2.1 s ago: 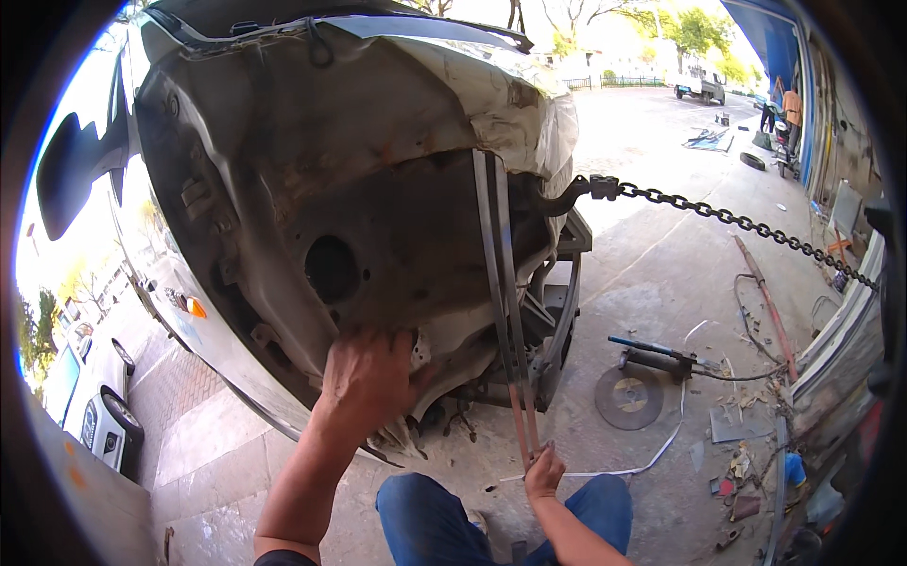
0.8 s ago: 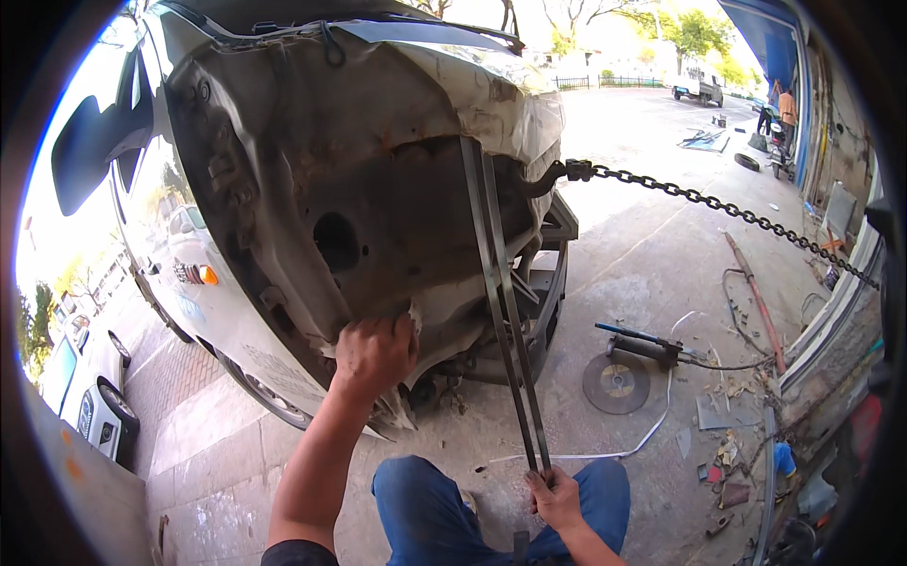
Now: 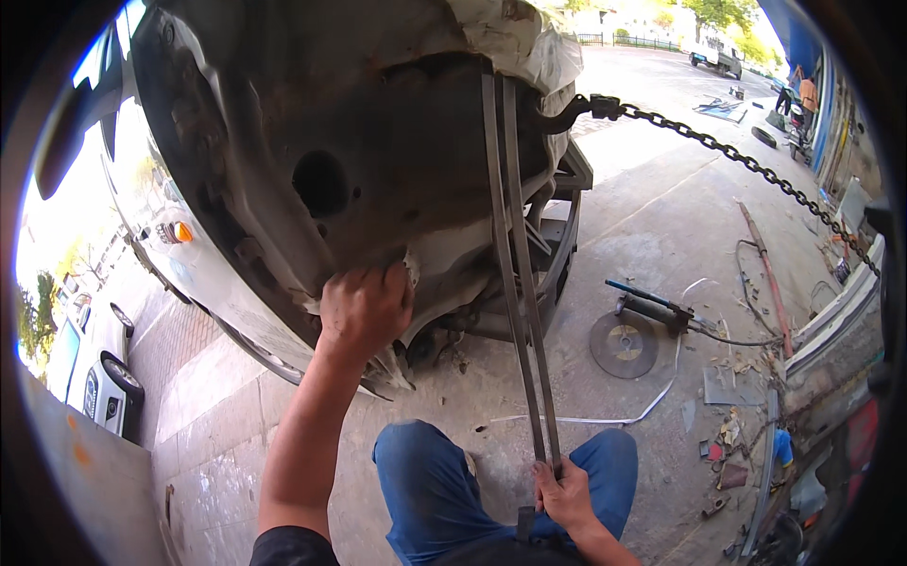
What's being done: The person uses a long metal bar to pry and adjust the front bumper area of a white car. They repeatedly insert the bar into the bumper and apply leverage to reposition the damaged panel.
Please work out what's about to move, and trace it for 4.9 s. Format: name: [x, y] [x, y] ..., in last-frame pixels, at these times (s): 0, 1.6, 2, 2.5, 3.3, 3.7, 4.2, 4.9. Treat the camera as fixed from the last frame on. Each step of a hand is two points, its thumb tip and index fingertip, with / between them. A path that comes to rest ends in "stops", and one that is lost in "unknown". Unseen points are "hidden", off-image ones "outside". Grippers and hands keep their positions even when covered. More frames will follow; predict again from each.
long slotted metal pry bar: [519, 283] [480, 262] [508, 268] [523, 270] [508, 264] [505, 247] [506, 259] [627, 385]
right hand: [534, 465]/[538, 478] [493, 429]/[502, 438] [527, 448]/[541, 457] [540, 450]/[552, 464] [514, 449]/[522, 461] [505, 423]/[516, 432] [513, 442]/[518, 451] [616, 519]/[624, 527]

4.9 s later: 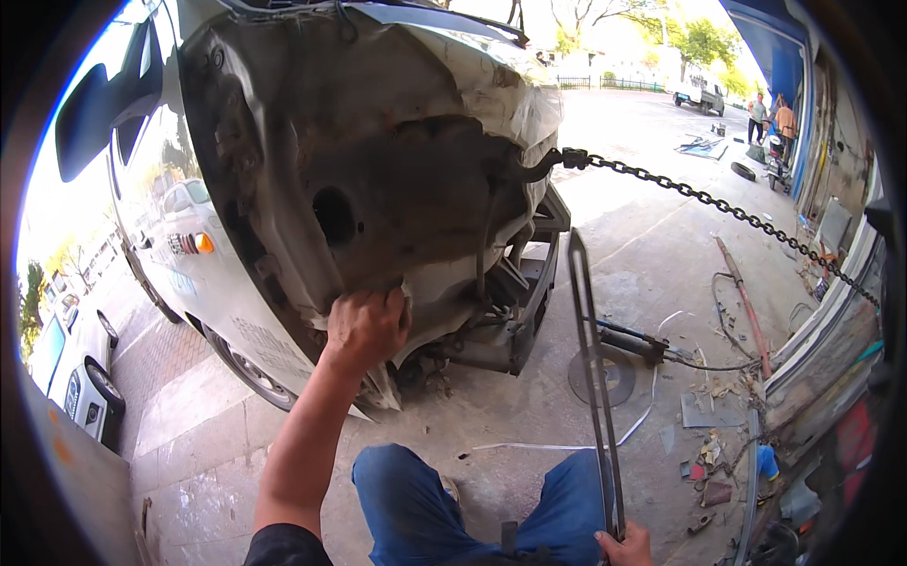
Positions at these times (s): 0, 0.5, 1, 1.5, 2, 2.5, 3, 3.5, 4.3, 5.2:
long slotted metal pry bar: [597, 396] [659, 497] [635, 503] [635, 489] [570, 444] [570, 444] [570, 444] [570, 444] [647, 491] [652, 472]
small dark tip cap: [463, 456] [463, 456] [463, 456] [463, 456] [463, 456] [463, 456] [639, 422] [679, 456] hidden hidden
left hand: [403, 304]/[392, 307] [416, 307]/[399, 306] [416, 307]/[401, 307] [402, 293]/[397, 298] [398, 290]/[396, 289] [384, 294]/[383, 279] [355, 290]/[349, 277] [347, 288]/[341, 274] [354, 293]/[349, 283] [374, 298]/[373, 290]
right hand: [598, 532]/[607, 539] outside outside [648, 507]/[644, 516] [490, 446]/[488, 443] [463, 459]/[462, 456] [632, 421]/[631, 424] [677, 454]/[680, 453] [676, 454]/[671, 462] [661, 445]/[666, 449]

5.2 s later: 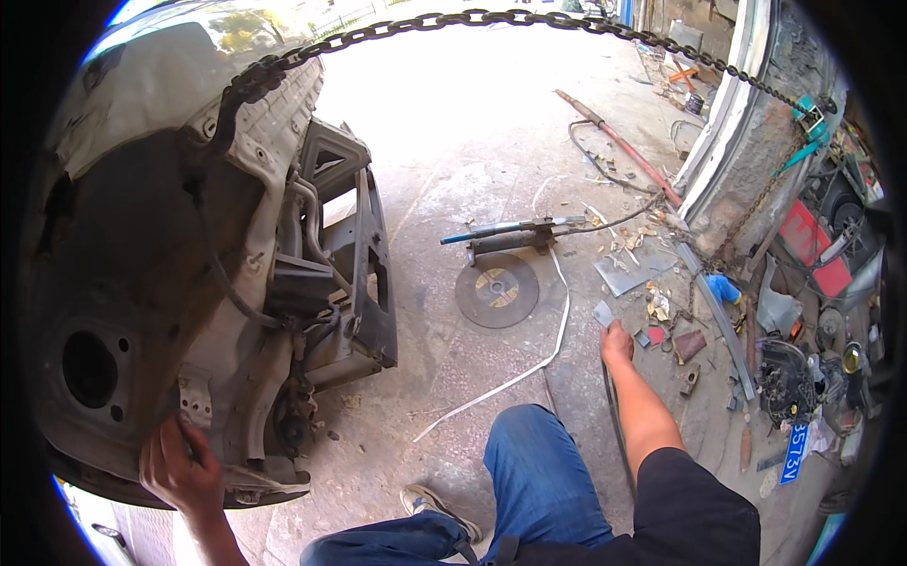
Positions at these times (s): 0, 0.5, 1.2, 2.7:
long slotted metal pry bar: [618, 422] [624, 432] [630, 443] [633, 437]
right hand: [603, 329]/[611, 329] [576, 343]/[580, 343] [537, 381]/[544, 377] [530, 387]/[540, 398]

